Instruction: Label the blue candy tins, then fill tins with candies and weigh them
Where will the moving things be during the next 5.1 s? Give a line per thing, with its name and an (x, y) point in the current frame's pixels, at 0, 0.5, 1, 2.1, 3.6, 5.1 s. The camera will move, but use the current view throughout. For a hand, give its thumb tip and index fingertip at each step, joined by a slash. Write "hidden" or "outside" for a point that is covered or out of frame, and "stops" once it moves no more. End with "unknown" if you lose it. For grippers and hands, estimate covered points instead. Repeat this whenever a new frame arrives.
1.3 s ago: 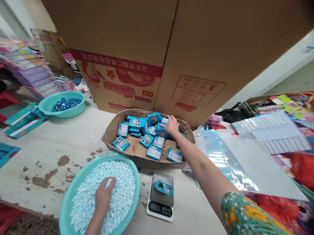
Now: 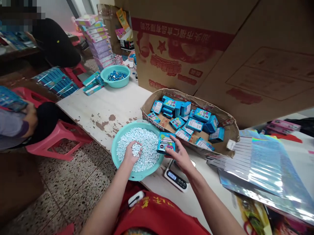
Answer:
blue candy tin: (166, 144) (149, 151) (157, 142) (147, 147) (167, 137) (148, 147)
handful of pale candies: (136, 149) (139, 151) (140, 151) (134, 140) hidden hidden
left hand: (137, 143)/(137, 144) (143, 142)/(146, 142) (141, 143)/(142, 145) (134, 127)/(135, 133) (155, 147)/(152, 142) (139, 128)/(139, 133)
right hand: (165, 151)/(170, 136) (148, 164)/(151, 144) (157, 149)/(158, 140) (147, 151)/(147, 144) (169, 144)/(172, 137) (148, 152)/(150, 144)

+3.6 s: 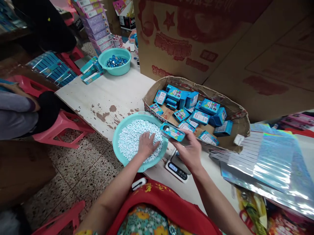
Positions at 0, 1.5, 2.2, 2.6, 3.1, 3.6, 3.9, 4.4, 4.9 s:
blue candy tin: (172, 133) (151, 141) (150, 143) (153, 144) (226, 162) (228, 184) (229, 187) (226, 194) (218, 190)
left hand: (157, 140)/(155, 135) (141, 122)/(140, 127) (143, 123)/(142, 126) (145, 123)/(142, 125) (151, 142)/(150, 141) (191, 156)/(195, 159) (194, 154)/(198, 158) (176, 146)/(177, 145) (151, 148)/(150, 145)
right hand: (173, 140)/(178, 133) (150, 146)/(152, 138) (149, 147)/(151, 139) (154, 150)/(158, 141) (224, 168)/(233, 162) (226, 188)/(232, 185) (228, 191)/(231, 188) (226, 197)/(230, 194) (217, 194)/(223, 194)

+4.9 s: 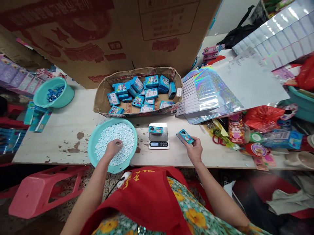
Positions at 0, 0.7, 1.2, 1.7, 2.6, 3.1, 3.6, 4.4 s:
blue candy tin: (156, 131) (156, 131) (156, 131) (156, 131) (156, 131) (156, 131) (139, 138) (151, 134)
left hand: (123, 145)/(122, 143) (149, 129)/(152, 129) (141, 128)/(142, 128) (118, 144)/(119, 144) (120, 149)/(120, 146) (107, 143)/(109, 143) (104, 135)/(108, 140) (119, 136)/(120, 141)

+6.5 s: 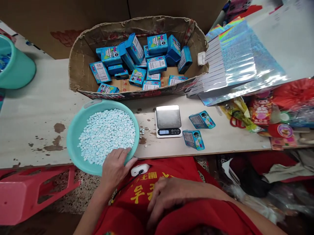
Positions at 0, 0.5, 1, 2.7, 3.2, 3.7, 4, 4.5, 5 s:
blue candy tin: (193, 140) (193, 140) (193, 140) (193, 140) (193, 140) (193, 140) (192, 137) (139, 136) (116, 137)
teal basin of pale candies: (103, 136) (101, 139) (95, 143) stops
small bunch of pale candies: (142, 131) (142, 131) (142, 131) (142, 131) (144, 130) (136, 131) (128, 133) (94, 138) hidden
left hand: (133, 158)/(131, 150) (121, 165)/(121, 155) (145, 154)/(148, 144) unknown
right hand: (157, 216)/(151, 229) (154, 163)/(151, 155) (150, 147)/(148, 148) (148, 143)/(148, 144) (146, 128)/(146, 128) (151, 148)/(152, 139) (191, 139)/(202, 132) (128, 143)/(130, 133) (106, 146)/(103, 136)

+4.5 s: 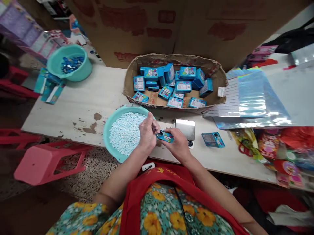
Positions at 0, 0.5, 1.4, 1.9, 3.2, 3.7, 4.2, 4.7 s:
blue candy tin: (165, 136) (148, 133) (189, 128) (189, 128) (189, 128) (189, 128) (189, 128) (178, 124)
blue candy tin: (213, 140) (213, 140) (213, 139) (216, 153) (143, 135) (170, 140) (194, 143) (216, 146)
left hand: (150, 113)/(153, 126) (125, 115)/(136, 118) (143, 127)/(142, 127) (129, 122)/(133, 126) (126, 116)/(130, 124) (123, 118)/(124, 122) (128, 124)/(128, 127) (130, 118)/(132, 125)
right hand: (161, 139)/(164, 132) (145, 137)/(146, 130) (213, 139)/(227, 136) (220, 157)/(224, 153) (144, 142)/(146, 134) (173, 146)/(174, 138) unknown

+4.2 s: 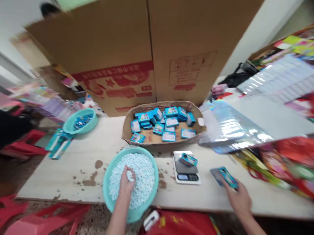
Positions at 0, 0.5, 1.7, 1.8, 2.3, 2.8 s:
blue candy tin: (188, 160) (175, 159) (188, 161) stops
blue candy tin: (201, 178) (226, 177) stops
left hand: (129, 167)/(130, 170) (130, 161)/(132, 167) (138, 171)/(136, 168) (137, 170)/(136, 168) (140, 164)/(138, 161) (168, 156)/(169, 155)

